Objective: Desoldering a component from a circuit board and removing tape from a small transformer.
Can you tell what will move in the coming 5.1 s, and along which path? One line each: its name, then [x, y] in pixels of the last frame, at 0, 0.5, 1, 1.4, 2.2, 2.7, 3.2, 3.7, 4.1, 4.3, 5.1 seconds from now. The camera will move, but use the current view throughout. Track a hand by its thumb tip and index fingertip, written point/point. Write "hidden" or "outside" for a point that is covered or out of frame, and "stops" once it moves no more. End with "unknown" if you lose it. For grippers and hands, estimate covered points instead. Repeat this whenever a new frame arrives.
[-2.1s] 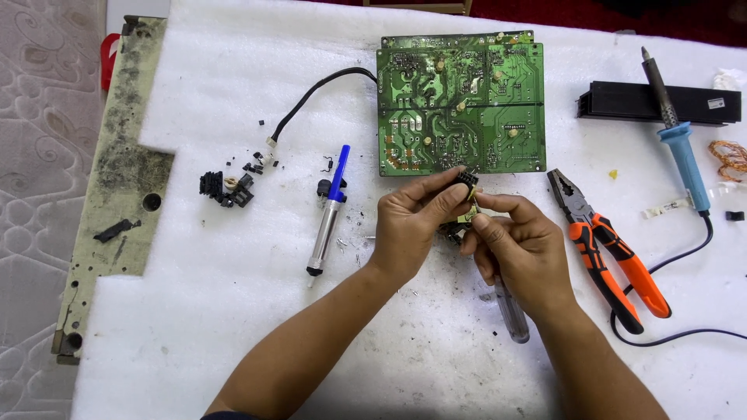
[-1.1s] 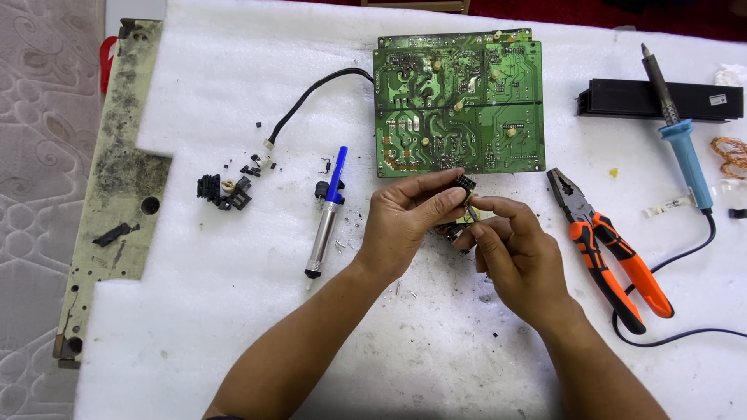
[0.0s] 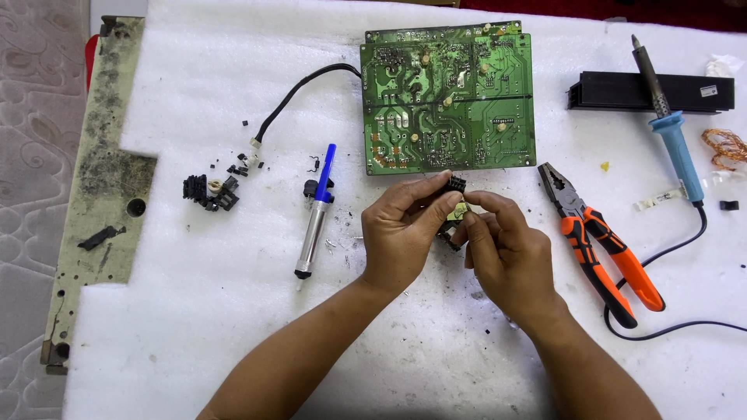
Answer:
small black transformer with yellow tape: [454, 188] [451, 184] [454, 187] [454, 187] [453, 188] [468, 203] [461, 211] [458, 216] [475, 218] [478, 220] [455, 183]
screwdriver with clear and red handle: [484, 257] [483, 254] [484, 255] [481, 254] [531, 224] [519, 241] [530, 232] [527, 235] [529, 238] [532, 238] [554, 234]
strip of yellow tape: hidden hidden hidden hidden hidden hidden hidden hidden [486, 214] [488, 212] [506, 180]
left hand: [457, 196]/[446, 175] [453, 189]/[446, 168] [454, 193]/[446, 171] [454, 193]/[449, 172] [451, 193]/[453, 172] [463, 201]/[461, 188] [457, 212]/[465, 194] [476, 231]/[464, 185] [470, 228]/[474, 186] [476, 234]/[484, 203] [448, 196]/[450, 177]
right hand: [474, 220]/[469, 197] [464, 222]/[463, 195] [465, 226]/[464, 201] [470, 223]/[466, 202] [517, 195]/[524, 177] [486, 212]/[494, 209] [502, 202]/[506, 199] [497, 207]/[504, 201] [497, 211]/[500, 206] [498, 212]/[502, 206] [546, 182]/[556, 187]

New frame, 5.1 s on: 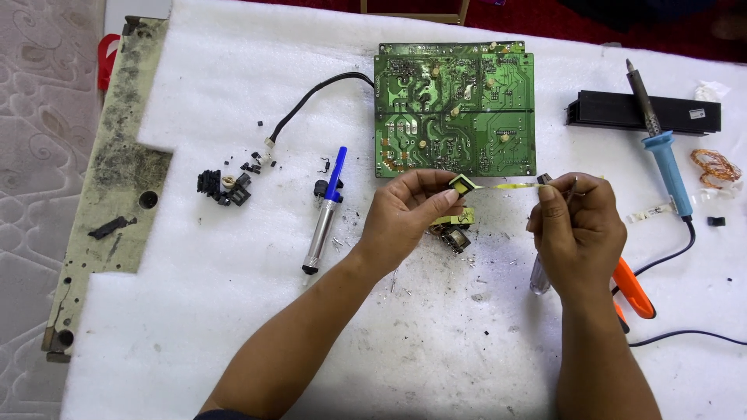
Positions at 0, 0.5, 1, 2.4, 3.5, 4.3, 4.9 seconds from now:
small black transformer with yellow tape: [461, 186] [459, 212] [429, 171] [465, 216] [464, 217] [457, 212] [433, 175]
screwdriver with clear and red handle: [553, 237] [544, 244] [539, 236] [520, 252] [522, 253] [539, 269] [526, 273]
strip of yellow tape: [509, 186] [503, 204] [481, 190] [477, 219] [478, 227] [490, 227] [481, 227]
left hand: [455, 198]/[456, 180] [466, 217]/[470, 203] [421, 169]/[427, 157] [466, 221]/[470, 198] [461, 221]/[466, 201] [450, 214]/[453, 183] [426, 179]/[437, 162]
right hand: [547, 188]/[556, 193] [534, 201]/[544, 204] [520, 207]/[528, 207] [486, 225]/[489, 222] [488, 237]/[485, 240] [508, 234]/[505, 242] [496, 240]/[490, 247]

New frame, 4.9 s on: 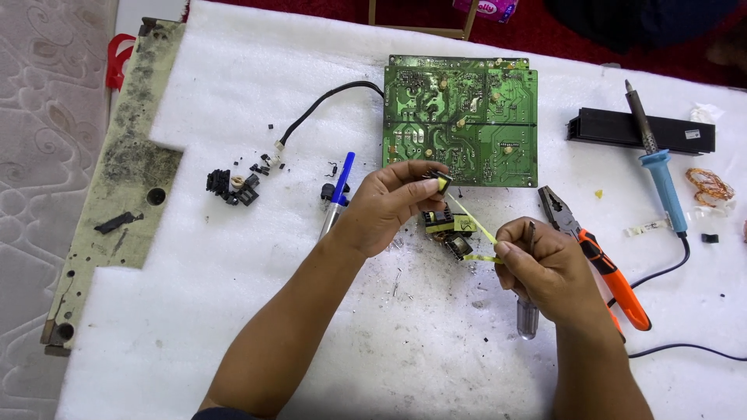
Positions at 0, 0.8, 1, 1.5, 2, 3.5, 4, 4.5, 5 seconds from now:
small black transformer with yellow tape: [440, 182] [445, 216] [445, 202] [418, 164] [418, 166] [405, 183] [409, 188] [417, 202] [420, 205]
screwdriver with clear and red handle: [529, 280] [549, 275] [549, 278] [526, 283] [560, 257] [513, 267] stops
pliers with orange and black handles: [586, 249] [586, 249] [586, 249] [586, 249] [586, 249] [586, 249] [581, 270] [435, 283] [430, 275]
strip of yellow tape: [486, 234] [519, 228] [526, 234] [496, 238] [509, 210] hidden hidden hidden hidden
left hand: [433, 186]/[444, 170] [442, 217]/[461, 190] [444, 212]/[459, 200] [409, 166]/[421, 149] [414, 167]/[419, 148] [396, 174]/[413, 168] [412, 171]/[433, 166] [422, 172]/[453, 170] [424, 173]/[457, 172]
right hand: [499, 247]/[494, 254] [539, 231]/[538, 241] [537, 234]/[536, 242] [506, 241]/[507, 250] [521, 216]/[527, 221] [525, 257]/[543, 233] [590, 289]/[625, 265] [504, 304]/[498, 268] [507, 300]/[496, 273]

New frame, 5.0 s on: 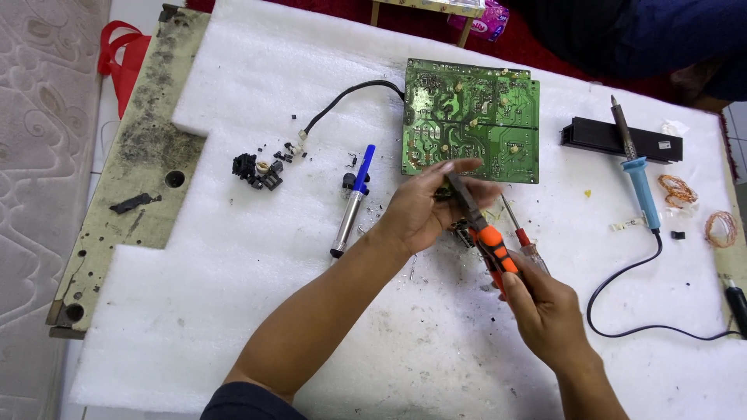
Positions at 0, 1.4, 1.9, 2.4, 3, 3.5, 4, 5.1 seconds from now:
small black transformer with yellow tape: [444, 191] [439, 186] [442, 173] [438, 173] [446, 182] [449, 179] hidden [479, 201]
pliers with orange and black handles: [486, 234] [480, 240] [499, 233] [496, 234] [501, 231] [534, 224] [576, 227] [584, 232]
left hand: [449, 162]/[480, 162] [446, 154]/[473, 143] [432, 159]/[445, 143] [434, 160]/[458, 151] [433, 146]/[471, 162] [430, 144]/[473, 164] [448, 190]/[462, 161] [476, 218]/[483, 139]
right hand: [519, 278]/[507, 256] [505, 285]/[492, 261] [527, 279]/[496, 264] [523, 275]/[499, 262] [529, 281]/[522, 253] [560, 279]/[545, 251] [584, 269]/[597, 246] [488, 211]/[482, 189]

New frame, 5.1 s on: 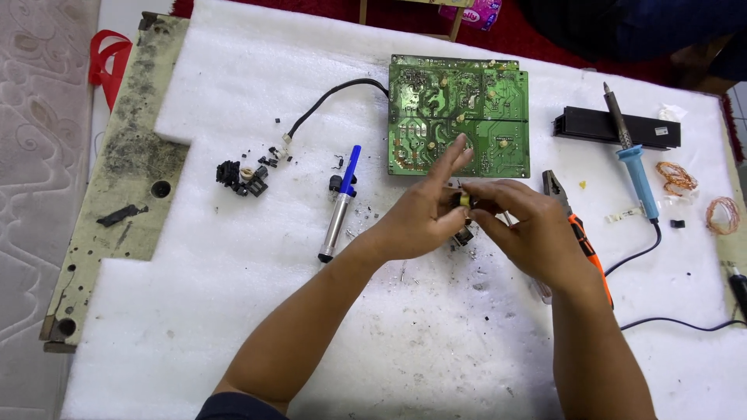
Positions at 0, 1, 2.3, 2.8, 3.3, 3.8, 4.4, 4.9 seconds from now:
small black transformer with yellow tape: [462, 201] [465, 190] [444, 162] [456, 172] [467, 173] [470, 175] [469, 176] [467, 180]
screwdriver with clear and red handle: [531, 262] [531, 262] [531, 262] [536, 220] [515, 230] [509, 236] stops
left hand: [460, 218]/[463, 137] [467, 194]/[463, 176] [435, 167]/[436, 157] [443, 169]/[454, 162] [457, 172]/[464, 157] [460, 177]/[465, 166] [464, 183]/[468, 162] [472, 193]/[464, 165]
right hand: [472, 211]/[465, 189] [467, 202]/[476, 180] [509, 218]/[524, 224] [519, 200]/[514, 197] [495, 211]/[486, 170] [492, 211]/[480, 169] stops

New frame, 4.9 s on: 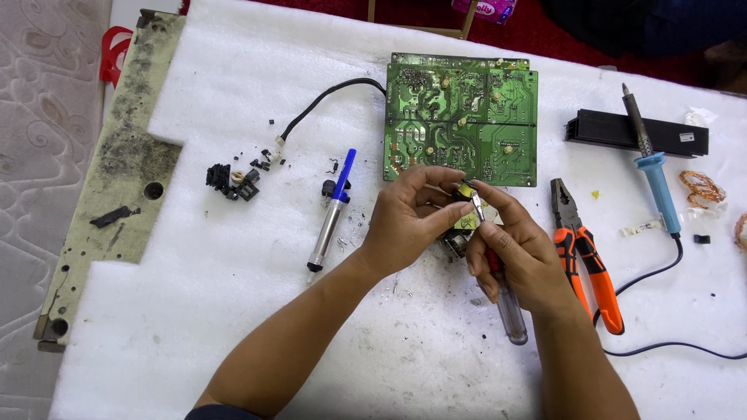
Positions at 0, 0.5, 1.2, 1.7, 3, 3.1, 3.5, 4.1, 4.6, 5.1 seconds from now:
small black transformer with yellow tape: [463, 191] [464, 188] [460, 182] [469, 187] [463, 183] [461, 182] [457, 179] [483, 204] [479, 204] [471, 201]
screwdriver with clear and red handle: [496, 268] [497, 265] [482, 273] [489, 273] [489, 267] [490, 266] [535, 255] hidden hidden hidden
left hand: [468, 206]/[461, 174] [462, 200]/[461, 173] [459, 196]/[459, 165] [460, 199]/[469, 172] [459, 195]/[454, 178] [456, 191]/[455, 175] [449, 186]/[449, 170] [477, 218]/[478, 188] [478, 215]/[475, 196] [462, 193]/[470, 193]
right hand: [487, 225]/[473, 182] [495, 219]/[473, 183] [479, 231]/[470, 188] [486, 226]/[475, 186] [484, 215]/[475, 184] [485, 215]/[475, 184] [518, 214]/[519, 208] [487, 211]/[485, 207] [490, 217]/[488, 220] [489, 219]/[492, 219]

